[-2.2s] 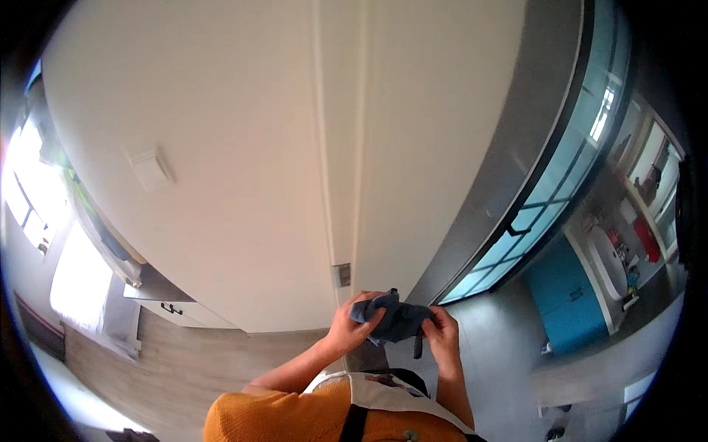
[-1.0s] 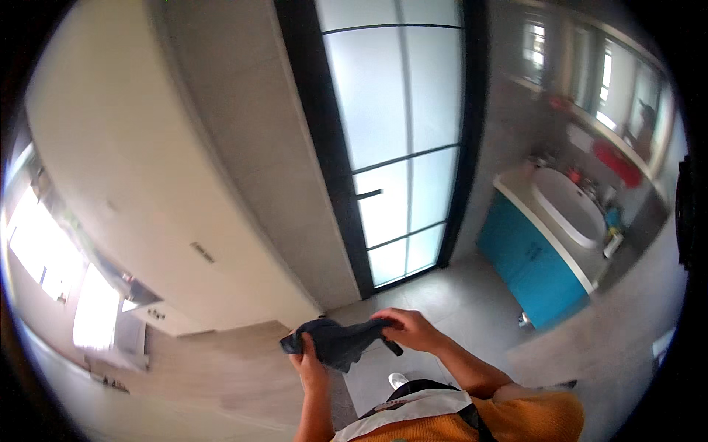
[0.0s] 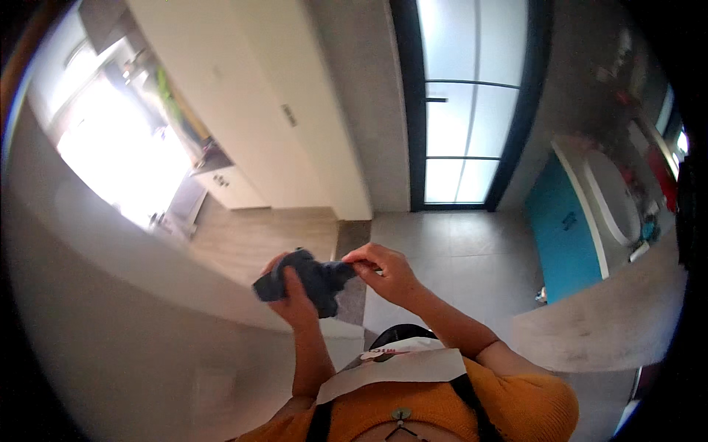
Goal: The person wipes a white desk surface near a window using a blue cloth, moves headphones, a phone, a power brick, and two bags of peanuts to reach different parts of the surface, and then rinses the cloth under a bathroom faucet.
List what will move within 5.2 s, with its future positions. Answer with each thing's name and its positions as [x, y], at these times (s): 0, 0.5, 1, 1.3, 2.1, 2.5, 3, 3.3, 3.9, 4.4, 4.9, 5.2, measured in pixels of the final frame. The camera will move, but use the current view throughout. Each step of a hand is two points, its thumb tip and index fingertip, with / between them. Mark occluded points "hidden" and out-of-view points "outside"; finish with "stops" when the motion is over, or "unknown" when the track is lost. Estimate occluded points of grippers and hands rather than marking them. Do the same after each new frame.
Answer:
blue cloth: [310, 281] [259, 299] [296, 331] [251, 367] [230, 429] [239, 432] [252, 433] [292, 387] [483, 237] [555, 150] [604, 161] [614, 178]
left hand: [288, 266]/[282, 258] [270, 295]/[275, 285] [267, 325]/[270, 315] [254, 361]/[253, 349] [213, 431]/[210, 407] [228, 435]/[219, 412] [230, 433]/[243, 414] [259, 388]/[260, 370] [476, 221]/[470, 211] [551, 127]/[550, 126] [601, 142]/[600, 143] [607, 163]/[607, 167]
right hand: [355, 271]/[347, 264] [260, 329]/[247, 320] [273, 390]/[242, 381] [277, 389]/[258, 368] [250, 383]/[228, 363] [254, 391]/[231, 373] [269, 394]/[251, 375] [320, 369]/[313, 361] [498, 235]/[489, 234] [568, 165]/[562, 165] [615, 176]/[613, 177] [625, 189]/[625, 190]

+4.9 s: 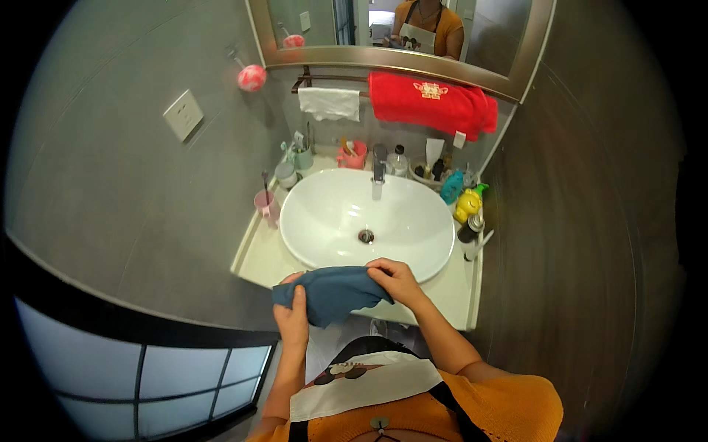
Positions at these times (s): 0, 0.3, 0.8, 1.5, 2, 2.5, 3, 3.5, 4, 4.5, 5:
blue cloth: [334, 292] [357, 222] [360, 220] [363, 227] [363, 225] [350, 212] [344, 243] [329, 199] [339, 237] [388, 227] [395, 202]
left hand: [300, 286]/[299, 276] [328, 219]/[331, 216] [330, 211]/[330, 205] [336, 233]/[334, 220] [337, 223]/[336, 214] [332, 213]/[337, 203] [315, 237]/[320, 236] [292, 227]/[296, 218] [296, 228]/[299, 223] [318, 232]/[321, 227] [327, 239]/[330, 236]
right hand: [370, 269]/[367, 266] [387, 213]/[386, 212] [391, 174]/[391, 173] [396, 207]/[398, 201] [388, 229]/[391, 224] [364, 213]/[361, 195] [354, 229]/[348, 221] [319, 182]/[322, 169] [328, 257]/[323, 250] [385, 240]/[387, 226] [403, 198]/[399, 188]

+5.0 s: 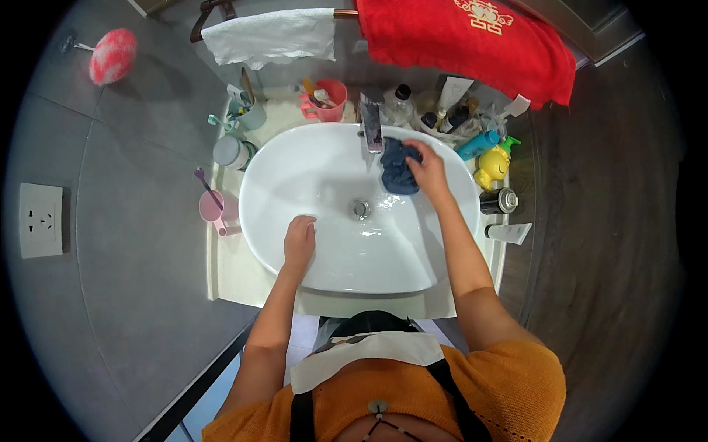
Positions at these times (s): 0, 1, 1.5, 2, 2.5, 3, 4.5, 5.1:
blue cloth: [399, 167] [389, 202] [401, 185] [374, 160] [384, 156] [372, 192] [349, 171] [338, 178]
left hand: [310, 227]/[314, 221] [323, 228]/[326, 224] stops
right hand: [410, 160]/[404, 146] [405, 181]/[391, 173] [430, 152]/[422, 150] [360, 137]/[362, 121] [373, 173]/[368, 167] [395, 199]/[390, 182] [358, 171]/[355, 160] [348, 184]/[344, 162]

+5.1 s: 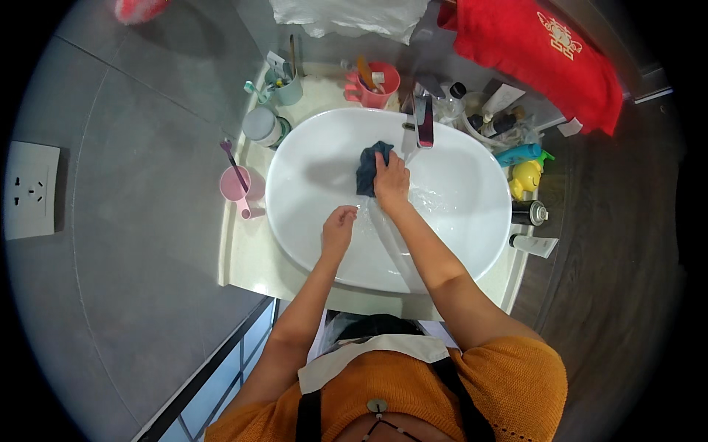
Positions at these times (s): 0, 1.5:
blue cloth: [371, 168] [456, 145]
right hand: [379, 176]/[379, 152] [452, 164]/[447, 159]

